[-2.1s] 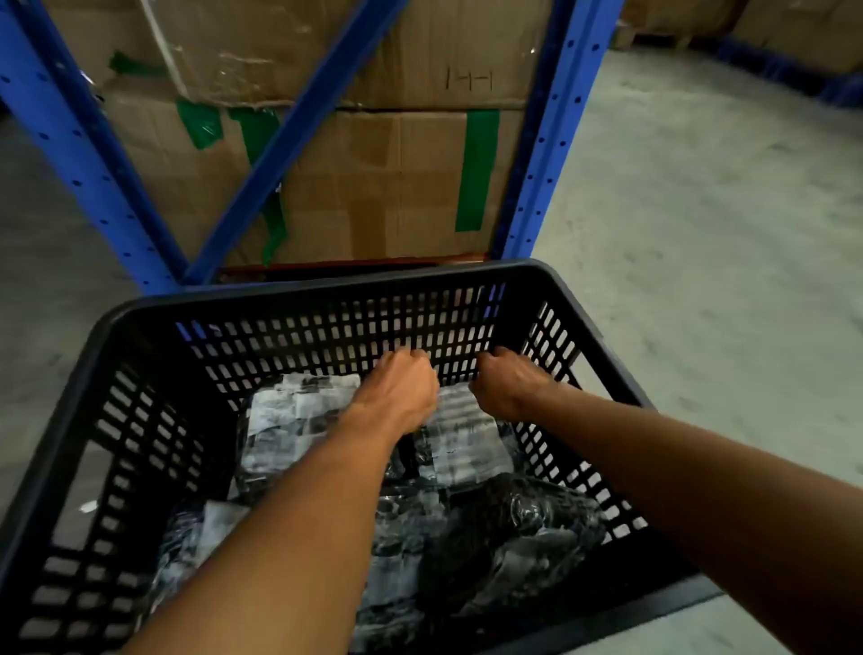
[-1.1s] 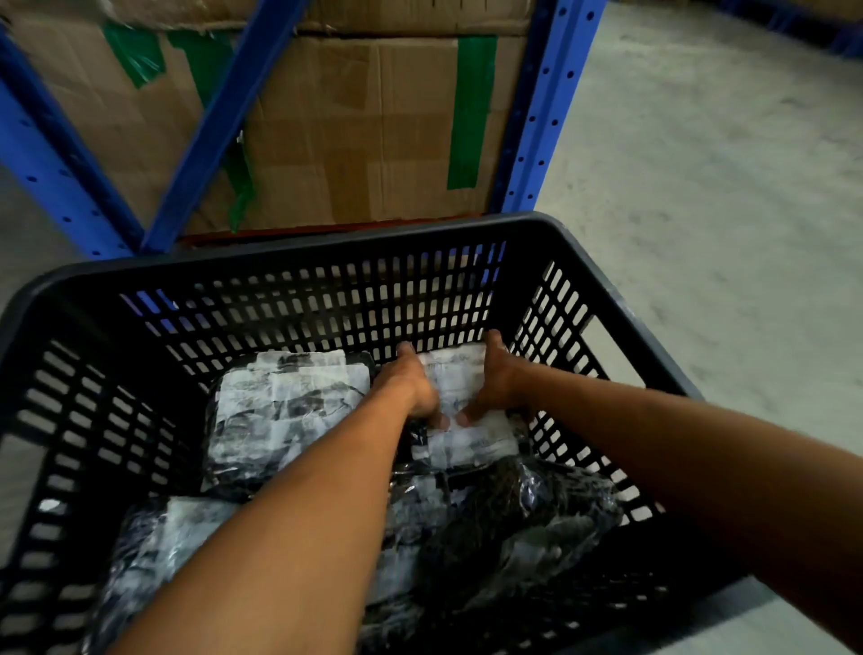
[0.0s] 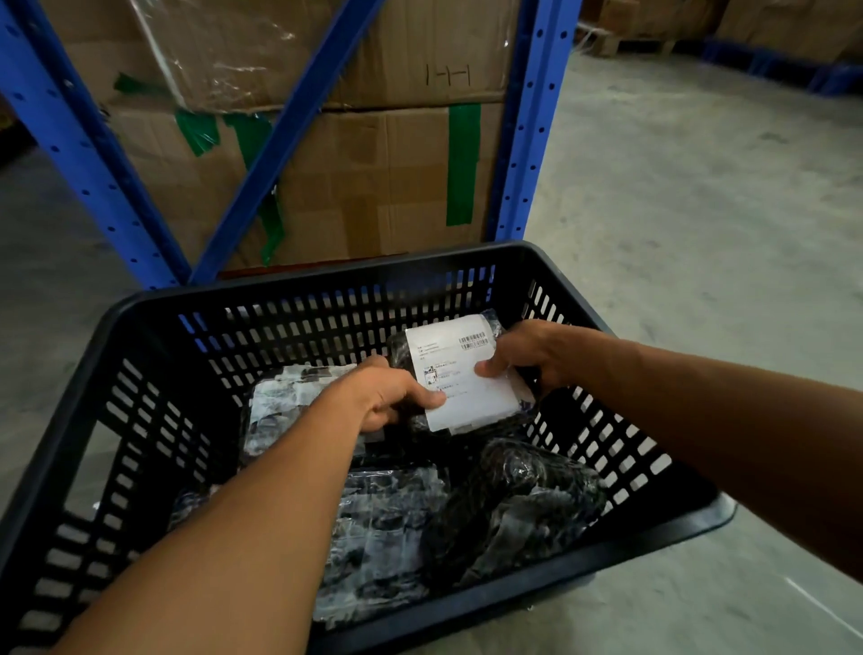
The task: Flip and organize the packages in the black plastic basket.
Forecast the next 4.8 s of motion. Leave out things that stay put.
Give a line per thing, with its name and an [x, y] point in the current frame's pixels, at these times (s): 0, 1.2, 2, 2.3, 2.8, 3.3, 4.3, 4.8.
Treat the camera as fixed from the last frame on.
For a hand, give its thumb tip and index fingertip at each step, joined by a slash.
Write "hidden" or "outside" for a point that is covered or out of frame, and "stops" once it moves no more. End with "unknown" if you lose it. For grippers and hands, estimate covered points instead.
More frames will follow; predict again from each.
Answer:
black plastic-wrapped package with white label: [458, 373] [456, 413] [456, 434] [456, 434] [456, 434] [456, 434] [456, 434] hidden
black plastic-wrapped package with white label: [290, 405] [290, 405] [304, 414] [309, 401] [390, 360] [419, 394] [384, 377] [448, 377]
left hand: [441, 412]/[425, 383] [423, 435]/[391, 377] [320, 432]/[263, 420] [304, 434]/[270, 410] [311, 380]/[335, 343] [349, 395]/[349, 374] [362, 383]/[376, 377] [443, 403]/[402, 372]
right hand: [478, 378]/[485, 365] [459, 431]/[481, 391] [317, 424]/[368, 419] [345, 420]/[377, 409] [483, 350]/[453, 343] [455, 325]/[462, 363] [398, 359]/[414, 339] [462, 384]/[481, 348]

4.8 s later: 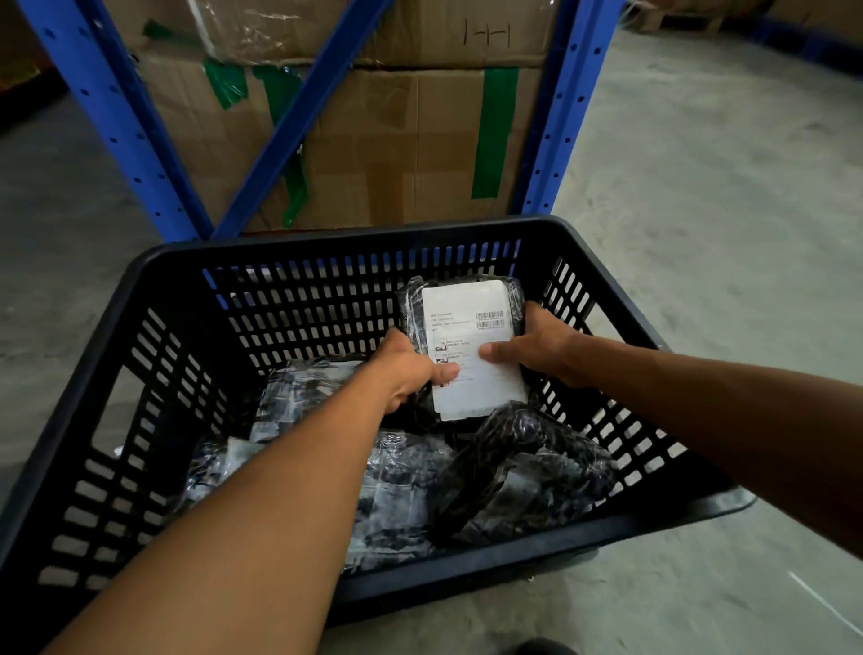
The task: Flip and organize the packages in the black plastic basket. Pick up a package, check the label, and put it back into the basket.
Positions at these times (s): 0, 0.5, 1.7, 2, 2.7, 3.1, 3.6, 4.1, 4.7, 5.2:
black plastic-wrapped package with white label: [305, 396] [305, 396] [305, 396] [305, 396] [304, 387] [315, 342] [306, 182] [312, 32] [297, 96] [419, 230]
left hand: [459, 376]/[418, 342] [458, 385]/[440, 370] [439, 379]/[408, 371] [291, 372]/[263, 362] [313, 403]/[264, 379] [299, 367]/[285, 356] [270, 183]/[270, 208] outside/[273, 77] [214, 93]/[223, 49] [374, 162]/[394, 188]
right hand: [479, 358]/[499, 324] [481, 371]/[487, 358] [480, 347]/[491, 337] [337, 358]/[355, 365] [316, 395]/[365, 379] [331, 349]/[375, 319] [342, 165]/[397, 188] [352, 96]/[381, 51] [378, 79]/[375, 98] [470, 209]/[438, 215]

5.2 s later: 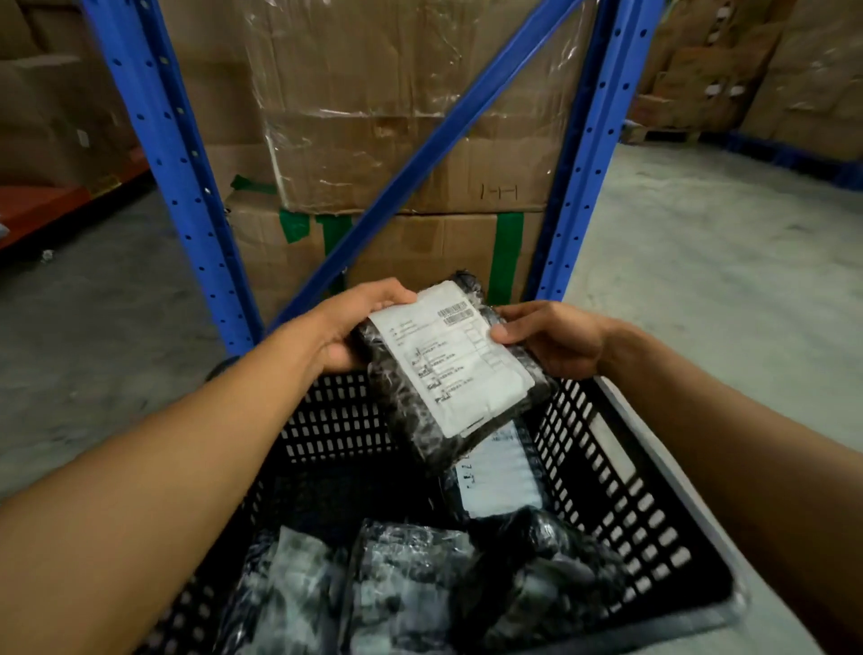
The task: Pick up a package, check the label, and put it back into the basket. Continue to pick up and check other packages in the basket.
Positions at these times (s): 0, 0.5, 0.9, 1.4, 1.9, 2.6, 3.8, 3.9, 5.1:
black plastic-wrapped package with white label: [452, 366] [494, 429] [496, 440] [497, 443] [500, 448] [502, 447] [494, 448] stops
black plastic-wrapped package with white label: [409, 589] [409, 589] [409, 589] [409, 589] [409, 589] [409, 589] [403, 586] [404, 590] [363, 400]
left hand: [414, 301]/[428, 320] [459, 387]/[444, 405] [482, 441]/[466, 421] [486, 441]/[470, 425] [485, 444]/[467, 426] [483, 447]/[454, 434] [393, 586]/[372, 524] [391, 591]/[377, 538] [291, 364]/[339, 408]
right hand: [490, 344]/[462, 341] [540, 426]/[531, 432] [502, 443]/[523, 420] [506, 450]/[524, 430] [511, 454]/[526, 429] [509, 450]/[511, 420] [432, 551]/[427, 518] [433, 552]/[426, 521] [411, 421]/[411, 360]

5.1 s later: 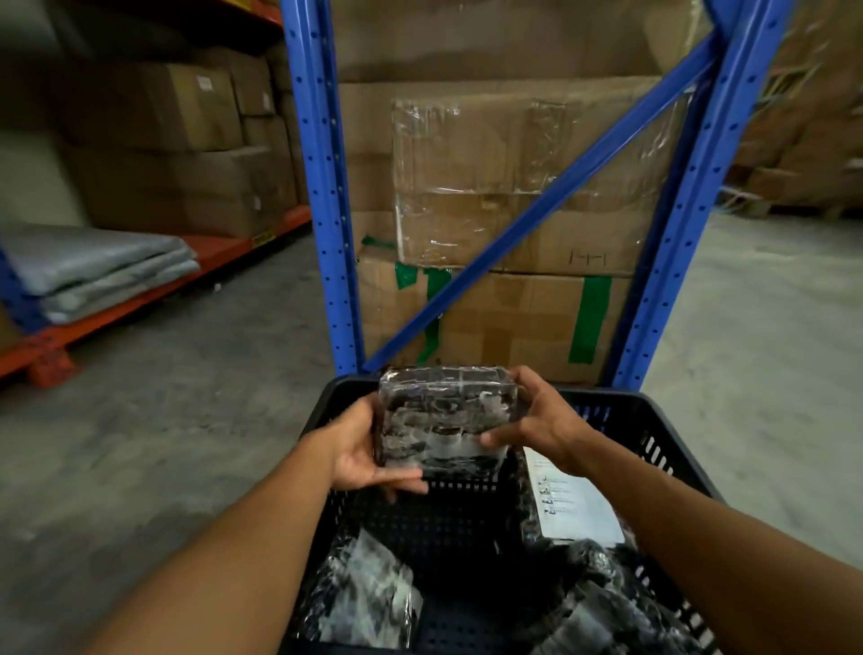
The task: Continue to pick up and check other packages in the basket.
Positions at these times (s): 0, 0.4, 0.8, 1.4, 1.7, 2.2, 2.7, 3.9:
black plastic-wrapped package with white label: [446, 423] [436, 426] [448, 474] [433, 443] [428, 480] [423, 498] [419, 508] [391, 589]
black plastic-wrapped package with white label: [363, 594] [363, 594] [363, 594] [363, 594] [363, 594] [363, 594] [363, 594] outside
left hand: [391, 385]/[424, 431] [382, 421]/[389, 375] [425, 431]/[428, 445] [419, 436]/[415, 437] [422, 501]/[404, 474] [416, 524]/[383, 489] [410, 542]/[400, 529] [402, 620]/[370, 584]
right hand: [486, 449]/[492, 396] [511, 442]/[487, 397] [488, 460]/[470, 420] [454, 463]/[467, 448] [444, 494]/[466, 483] [451, 520]/[461, 512] [451, 531]/[458, 524] [429, 587]/[462, 567]

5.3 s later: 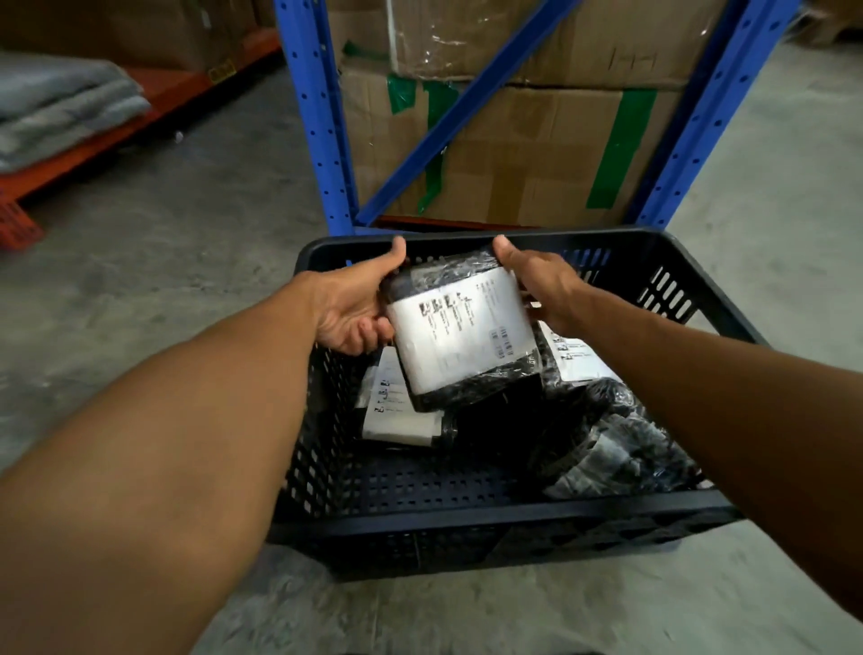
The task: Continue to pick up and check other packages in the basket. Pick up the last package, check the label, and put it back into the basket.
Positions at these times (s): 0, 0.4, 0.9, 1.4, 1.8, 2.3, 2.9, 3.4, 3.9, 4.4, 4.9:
black plastic-wrapped package with white label: [460, 328] [435, 294] [461, 351] [428, 335] [409, 353] [415, 358] [438, 390] stops
black plastic-wrapped package with white label: [614, 446] [614, 446] [614, 446] [614, 446] [614, 446] [614, 446] [614, 446] [635, 442] [556, 309] [486, 243] [479, 278]
left hand: [417, 243]/[416, 325] [419, 247]/[425, 269] [439, 331]/[437, 322] [406, 320]/[406, 326] [410, 357]/[394, 351] [417, 374]/[404, 383] [419, 330]/[408, 320] [573, 474]/[541, 454] [487, 203]/[471, 260] [434, 228]/[426, 219] [435, 289]/[430, 225]
right hand: [491, 237]/[488, 266] [495, 221]/[486, 261] [508, 358]/[488, 346] [456, 345]/[460, 338] [429, 370]/[443, 366] [433, 356]/[460, 362] [505, 347]/[515, 357] [639, 462]/[640, 427] [575, 305]/[582, 318] [557, 265]/[529, 221] [535, 306]/[521, 243]

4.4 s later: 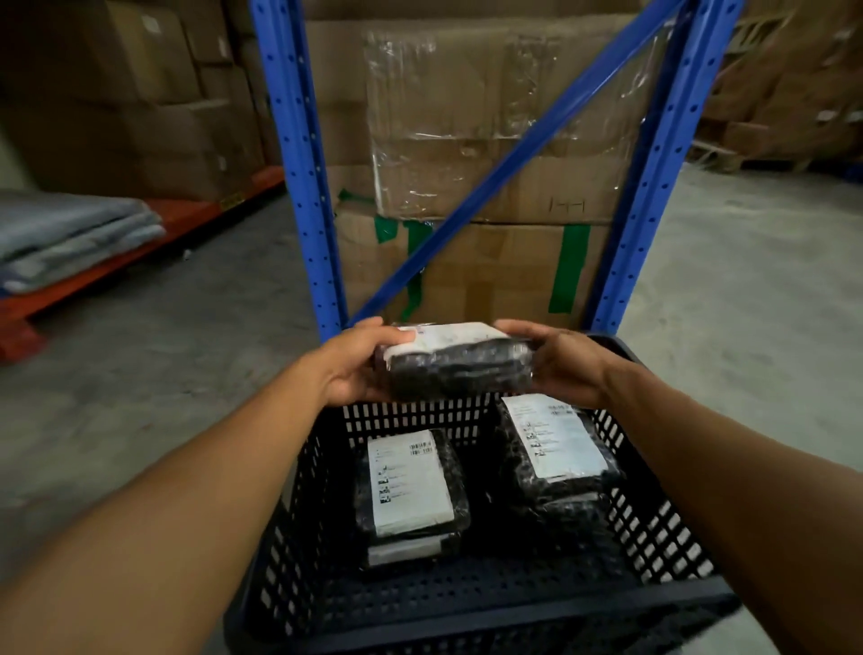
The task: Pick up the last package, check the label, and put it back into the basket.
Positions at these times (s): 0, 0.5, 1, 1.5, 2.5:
black plastic-wrapped package with white label: [453, 359] [450, 389] [465, 405] [424, 438] [413, 436]
left hand: [412, 341]/[406, 332] [414, 394]/[410, 337] [428, 369]/[421, 377] [396, 430]/[405, 424] [380, 451]/[382, 446]
right hand: [520, 369]/[493, 332] [504, 406]/[489, 349] [481, 395]/[460, 380] [449, 434]/[455, 439] [430, 449]/[440, 466]

